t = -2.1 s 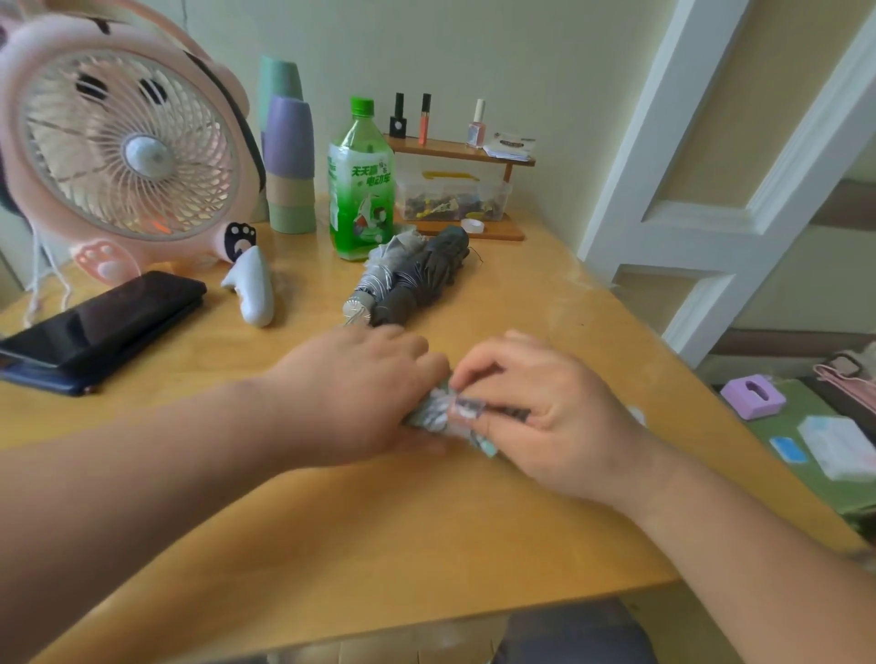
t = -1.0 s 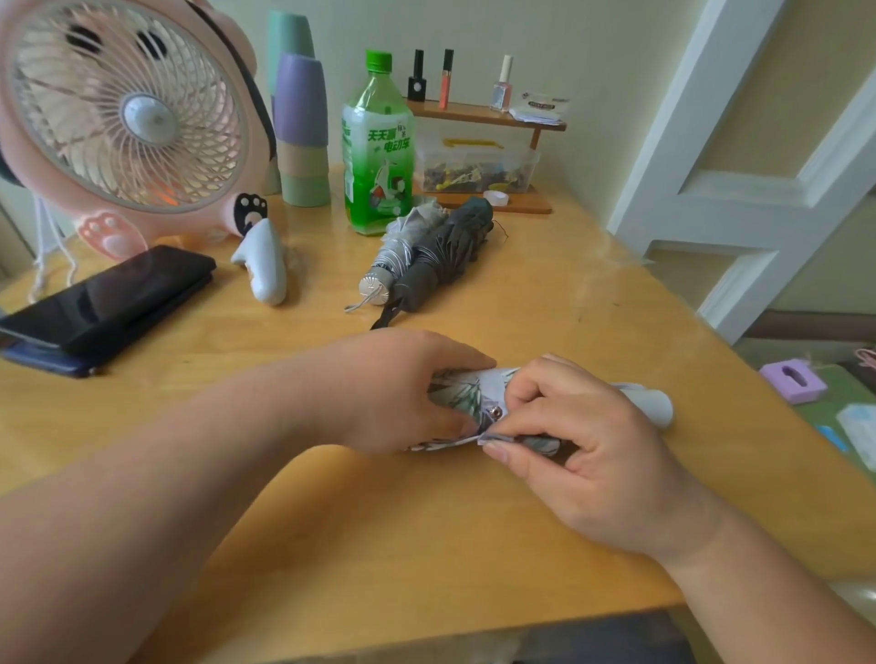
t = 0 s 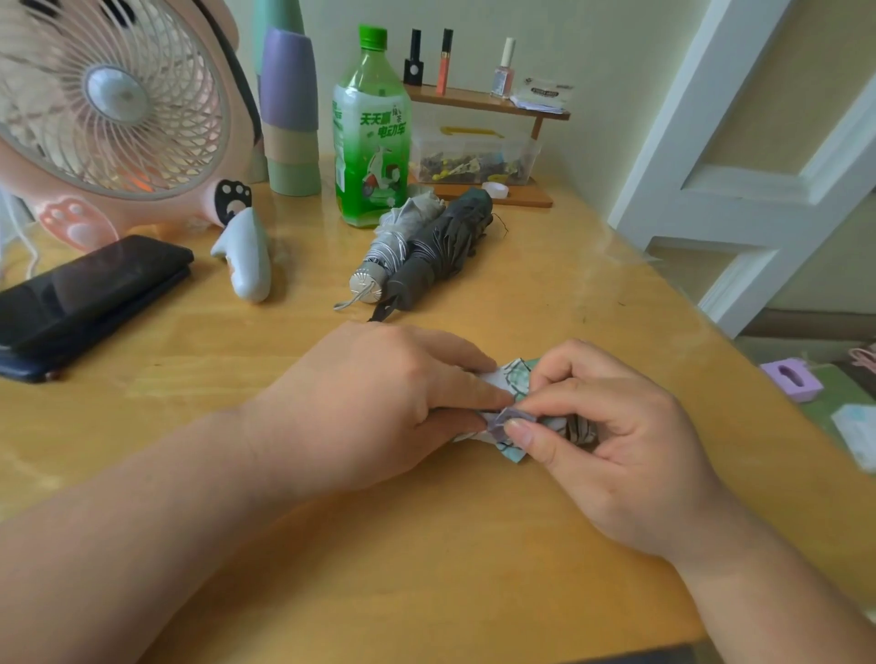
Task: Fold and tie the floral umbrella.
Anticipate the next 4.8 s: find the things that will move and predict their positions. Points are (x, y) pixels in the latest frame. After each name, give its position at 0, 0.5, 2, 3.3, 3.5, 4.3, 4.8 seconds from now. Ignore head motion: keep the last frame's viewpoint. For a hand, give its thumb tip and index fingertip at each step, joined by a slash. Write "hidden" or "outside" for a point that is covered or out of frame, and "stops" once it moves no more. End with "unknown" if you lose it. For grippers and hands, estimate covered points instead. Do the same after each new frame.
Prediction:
white and green floral umbrella: (500, 404) (506, 405) (458, 373) (464, 389) (468, 380) (455, 363) (455, 350)
left hand: (484, 411)/(508, 390) (493, 432)/(508, 363) (510, 365)/(462, 377) (436, 427)/(446, 356) (446, 423)/(448, 347) (466, 405)/(458, 323) (456, 394)/(459, 281)
right hand: (512, 421)/(510, 427) (515, 408)/(511, 414) (472, 322)/(468, 330) (612, 239)/(536, 217) (606, 249)/(543, 188) (697, 559)/(559, 478) (523, 346)/(477, 261)

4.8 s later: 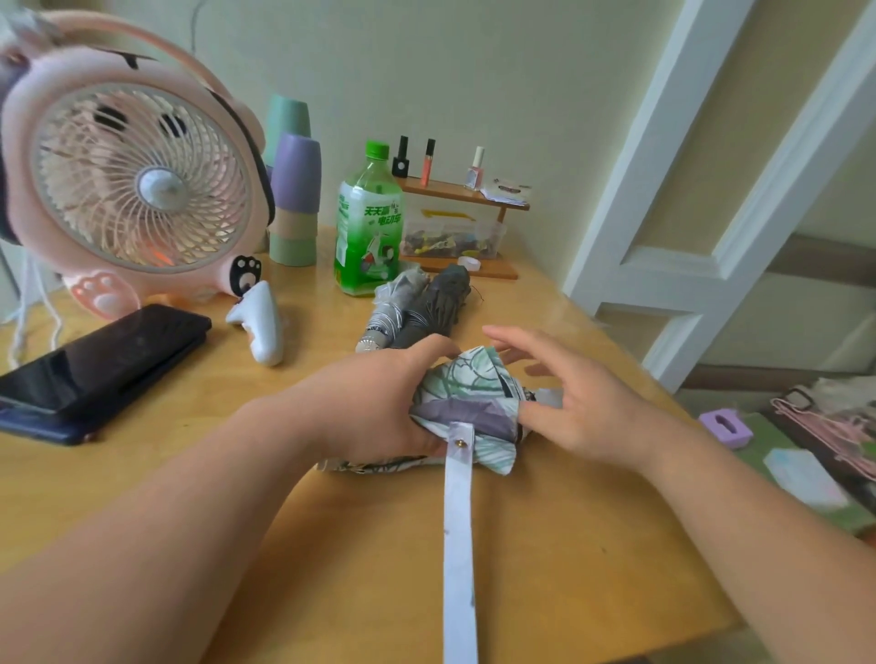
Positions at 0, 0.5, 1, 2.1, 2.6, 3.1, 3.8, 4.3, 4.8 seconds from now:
white and green floral umbrella: (458, 408) (460, 410) (520, 348) (579, 380) (544, 380) (550, 384) (571, 367) (557, 393) (509, 388)
left hand: (461, 445)/(459, 351) (450, 440)/(433, 381) (509, 432)/(543, 297) (582, 403)/(579, 307) (541, 394)/(536, 323) (558, 429)/(500, 369) (548, 426)/(510, 391) (520, 457)/(497, 367) (443, 424)/(425, 401)
right hand: (514, 404)/(477, 337) (528, 429)/(501, 412) (630, 343)/(621, 317) (610, 382)/(608, 347) (586, 414)/(568, 354) (577, 423)/(564, 354) (608, 445)/(581, 401) (588, 464)/(592, 453) (536, 475)/(550, 386)

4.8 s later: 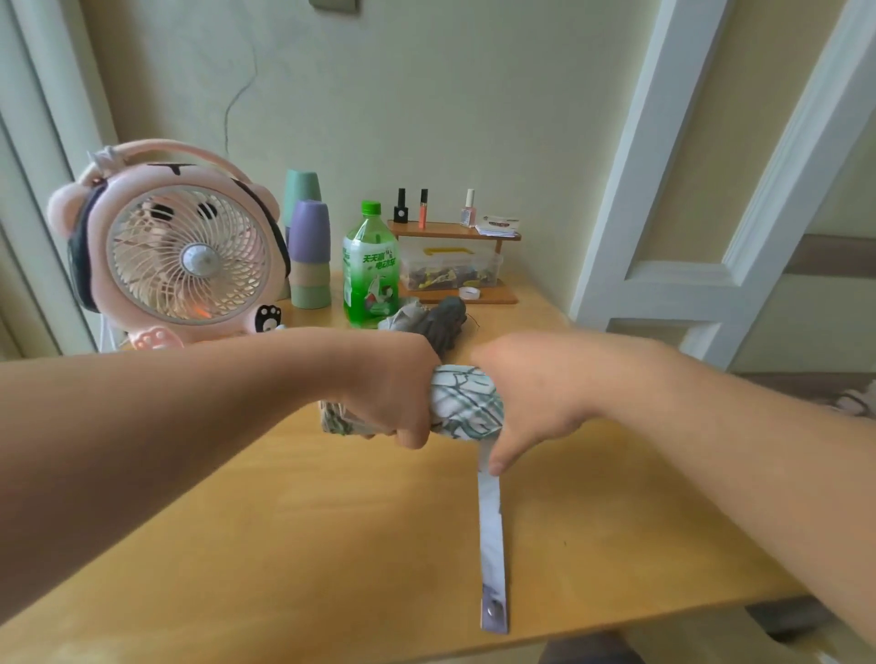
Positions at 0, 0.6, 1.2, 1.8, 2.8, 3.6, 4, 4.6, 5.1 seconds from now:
white and green floral umbrella: (463, 401) (487, 404) (442, 396) (403, 404) (417, 413) (408, 418) (412, 417) (396, 406) (418, 403)
left hand: (410, 434)/(399, 416) (431, 372)/(437, 373) (455, 318)/(467, 330) (361, 308)/(388, 306) (427, 341)/(422, 361) (397, 350)/(392, 359) (396, 344)/(392, 352) (404, 335)/(408, 351) (413, 350)/(426, 348)
right hand: (482, 471)/(495, 398) (482, 461)/(484, 444) (430, 436)/(449, 431) (397, 468)/(411, 463) (411, 374)/(364, 455) (411, 448)/(396, 392) (438, 386)/(431, 408) (436, 380)/(405, 380) (465, 351)/(432, 358)

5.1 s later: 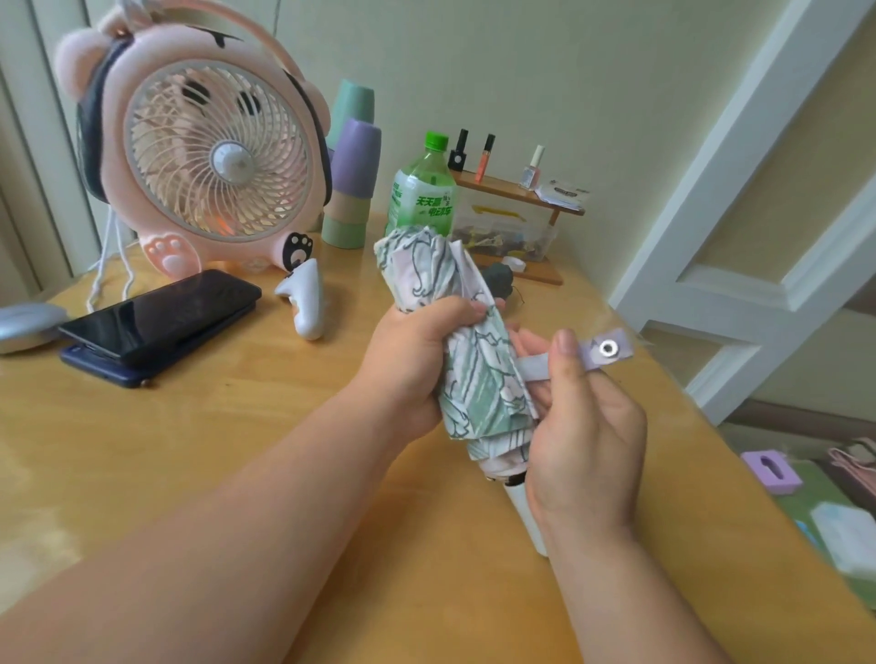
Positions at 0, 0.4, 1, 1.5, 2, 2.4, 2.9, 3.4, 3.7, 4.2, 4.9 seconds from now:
white and green floral umbrella: (479, 383) (498, 372) (476, 373) (440, 416) (461, 418) (470, 421) (471, 453) (469, 434) (461, 422) (469, 423) (486, 422)
left hand: (483, 318)/(491, 318) (503, 281)/(523, 304) (492, 252)/(491, 274) (501, 284)/(499, 343) (484, 322)/(498, 354) (498, 378)/(521, 377) (518, 405)/(540, 387) (495, 334)/(503, 368) (494, 298)/(514, 355) (497, 364)/(494, 342) (496, 361)/(552, 370)
right hand: (560, 333)/(515, 333) (585, 350)/(541, 342) (530, 332)/(517, 396) (456, 372)/(431, 337) (506, 384)/(487, 419) (510, 380)/(490, 388) (498, 389)/(470, 372) (509, 375)/(487, 421) (489, 397)/(453, 438) (538, 344)/(506, 368) (541, 408)/(506, 401)

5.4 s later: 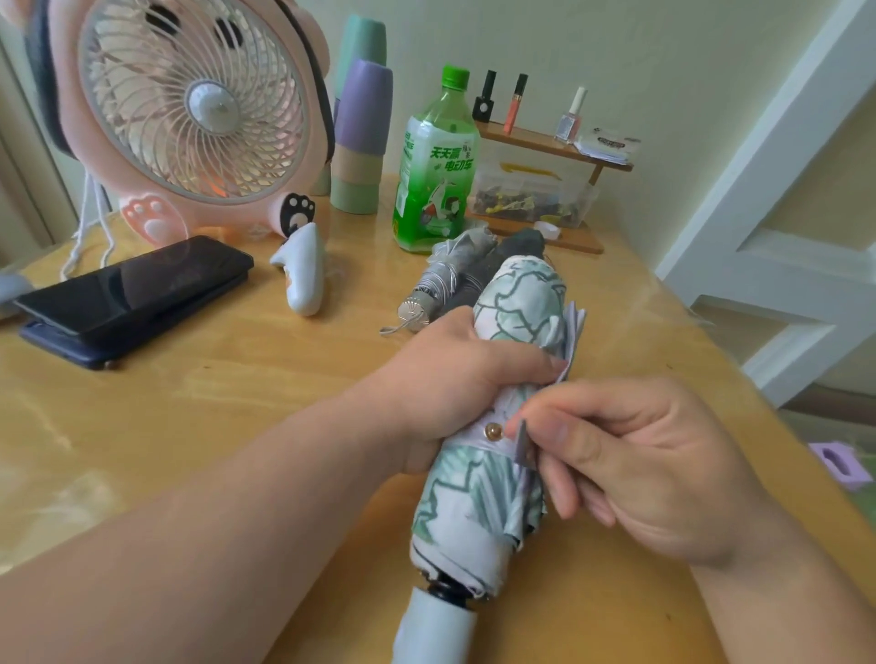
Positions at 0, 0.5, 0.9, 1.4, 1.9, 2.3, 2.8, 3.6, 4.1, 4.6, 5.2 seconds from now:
white and green floral umbrella: (493, 445) (484, 461) (480, 463) (478, 452) (457, 330) (444, 351) (463, 338) (502, 355) (539, 343) (512, 371) (475, 381)
left hand: (560, 377)/(555, 367) (561, 317)/(505, 351) (522, 306)/(505, 347) (510, 240)/(572, 387) (459, 223)/(452, 202) (419, 183)/(413, 197) (464, 228)/(452, 235) (501, 245)/(517, 289) (533, 289)/(540, 318) (526, 295)/(530, 306) (474, 247)/(479, 266)
right hand: (549, 403)/(507, 421) (525, 442)/(495, 435) (481, 457)/(479, 449) (493, 441)/(557, 450) (429, 465)/(459, 376) (454, 507)/(448, 459) (426, 405)/(486, 356) (494, 349)/(470, 408) (569, 303)/(474, 377) (518, 336)/(466, 384) (478, 383)/(456, 408)

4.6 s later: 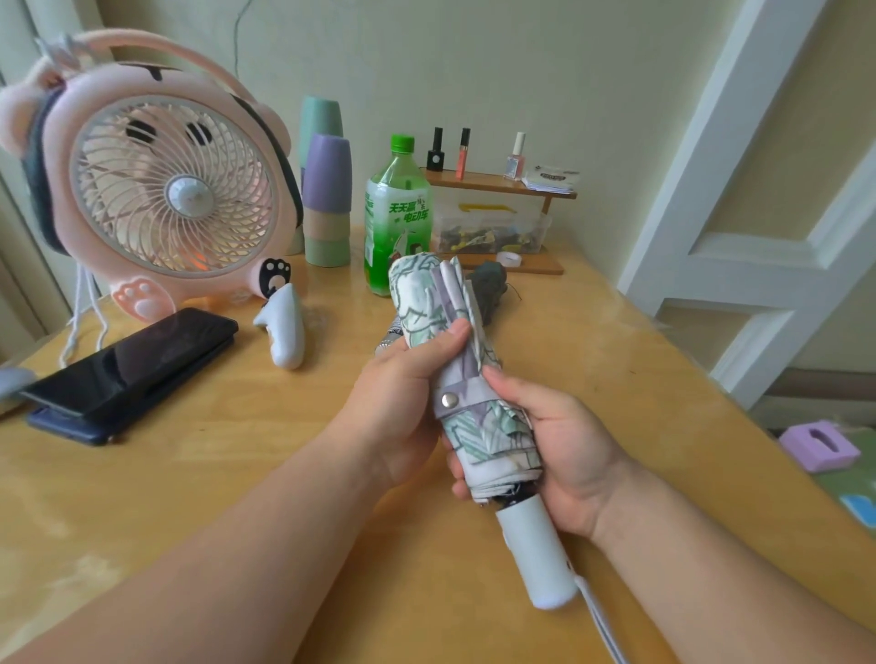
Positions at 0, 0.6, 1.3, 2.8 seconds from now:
white and green floral umbrella: (472, 397) (443, 410) (532, 313) (599, 311)
light gray folded umbrella: (393, 335) (393, 335) (425, 293) (523, 316)
black folded umbrella: (486, 290) (486, 290) (486, 290) (578, 305)
left hand: (476, 329)/(485, 336) (428, 293)/(438, 306) (432, 331)/(407, 299) (535, 403)/(543, 331)
right hand: (470, 366)/(433, 413) (440, 411)/(428, 436) (524, 300)/(535, 304) (560, 378)/(553, 315)

